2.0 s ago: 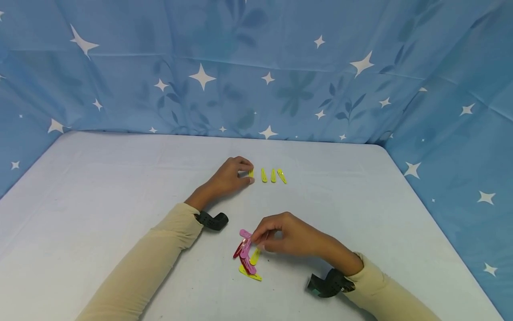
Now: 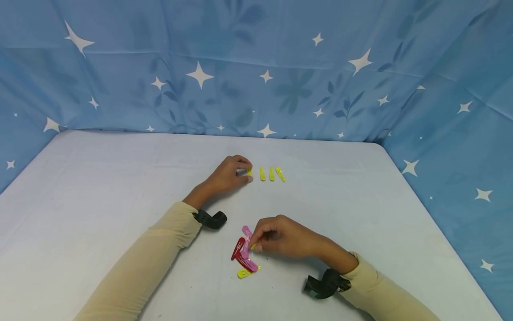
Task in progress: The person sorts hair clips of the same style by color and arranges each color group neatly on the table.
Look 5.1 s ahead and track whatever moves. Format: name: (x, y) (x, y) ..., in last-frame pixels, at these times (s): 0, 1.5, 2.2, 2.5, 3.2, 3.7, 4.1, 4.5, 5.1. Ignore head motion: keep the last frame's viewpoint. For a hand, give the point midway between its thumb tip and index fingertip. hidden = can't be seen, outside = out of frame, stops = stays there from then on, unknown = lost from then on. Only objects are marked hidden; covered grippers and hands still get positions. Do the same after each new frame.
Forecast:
yellow hair clip: (254, 246) (261, 238) (272, 218) (283, 202) (291, 185) (293, 176) stops
right hand: (257, 250) (260, 234) (273, 214) (283, 199) (292, 181) (295, 171) (295, 170) stops

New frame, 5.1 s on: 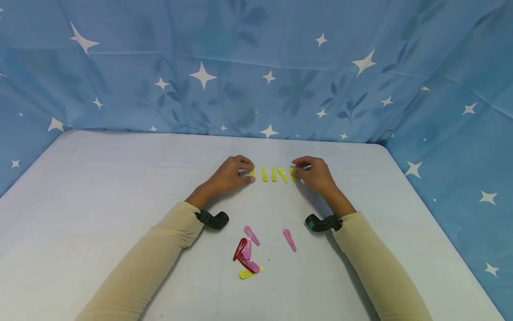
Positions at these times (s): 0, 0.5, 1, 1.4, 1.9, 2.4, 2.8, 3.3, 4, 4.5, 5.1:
red hair clip: (245, 262) (245, 262) (245, 262) (245, 262) (245, 262) (245, 262) (245, 262) (245, 262) (253, 261) (259, 260) (258, 263)
right hand: (299, 167) (302, 170) (291, 188) (286, 198) (271, 218) (264, 232) (257, 242) (249, 264) (243, 273) (246, 272) (250, 278)

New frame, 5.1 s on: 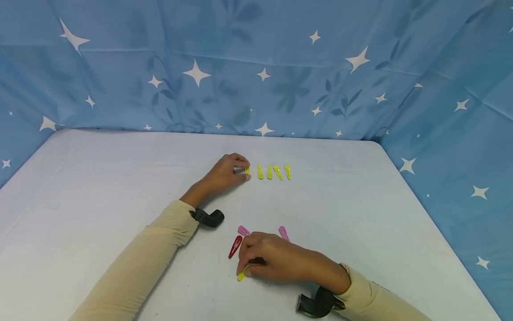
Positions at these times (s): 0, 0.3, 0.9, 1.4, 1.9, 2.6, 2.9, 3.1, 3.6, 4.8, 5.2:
yellow hair clip: (241, 276) (240, 271) (239, 255) (244, 245) (256, 235) (273, 208) (280, 200) (284, 194) (291, 185) (294, 173) (294, 171)
right hand: (246, 275) (245, 271) (241, 258) (246, 248) (257, 233) (275, 205) (282, 196) (286, 190) (293, 180) (299, 167) (299, 166)

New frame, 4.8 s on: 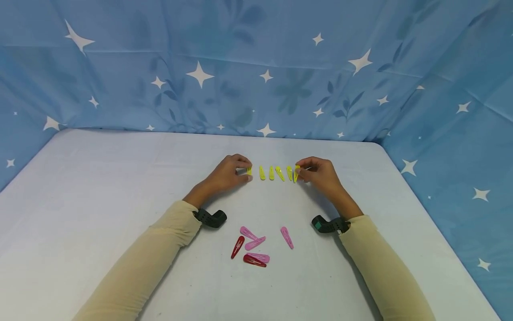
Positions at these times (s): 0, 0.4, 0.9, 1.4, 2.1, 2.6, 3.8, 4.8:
left hand: (255, 171) (255, 171) (255, 171) (255, 171) (257, 171) (258, 172) (254, 228) (252, 232)
right hand: (301, 168) (301, 167) (301, 168) (302, 167) (303, 168) (300, 179) (291, 220) (286, 236)

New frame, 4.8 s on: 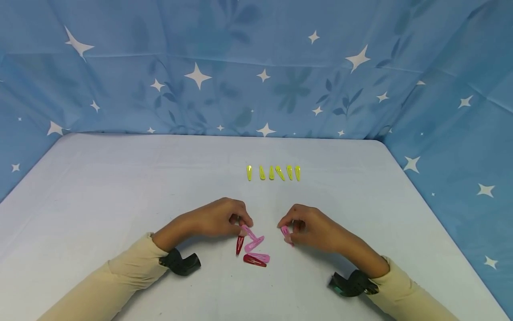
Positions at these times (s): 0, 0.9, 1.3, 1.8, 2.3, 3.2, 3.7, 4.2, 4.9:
pink hair clip: (248, 232) (251, 223) (243, 216) (245, 204) (245, 197) (249, 194) (248, 192) stops
pink hair clip: (286, 234) (285, 231) (283, 226) (280, 219) (275, 208) (267, 195) (265, 193) stops
pink hair clip: (254, 243) (252, 240) (244, 240) stops
left hand: (251, 231) (253, 218) (252, 207) (253, 201) (254, 192) (256, 189) (254, 187) (253, 187) (255, 195)
right hand: (286, 235) (286, 229) (284, 226) (281, 217) (278, 203) (271, 190) (269, 188) stops

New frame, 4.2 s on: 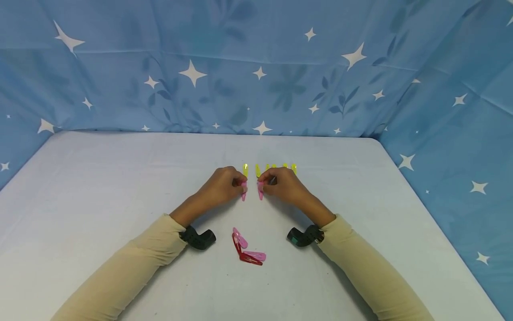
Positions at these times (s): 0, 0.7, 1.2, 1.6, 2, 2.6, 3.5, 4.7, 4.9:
right hand: (264, 185) (263, 186) (263, 185) (264, 183) (266, 180) (262, 191) (245, 223) (238, 236) (239, 235)

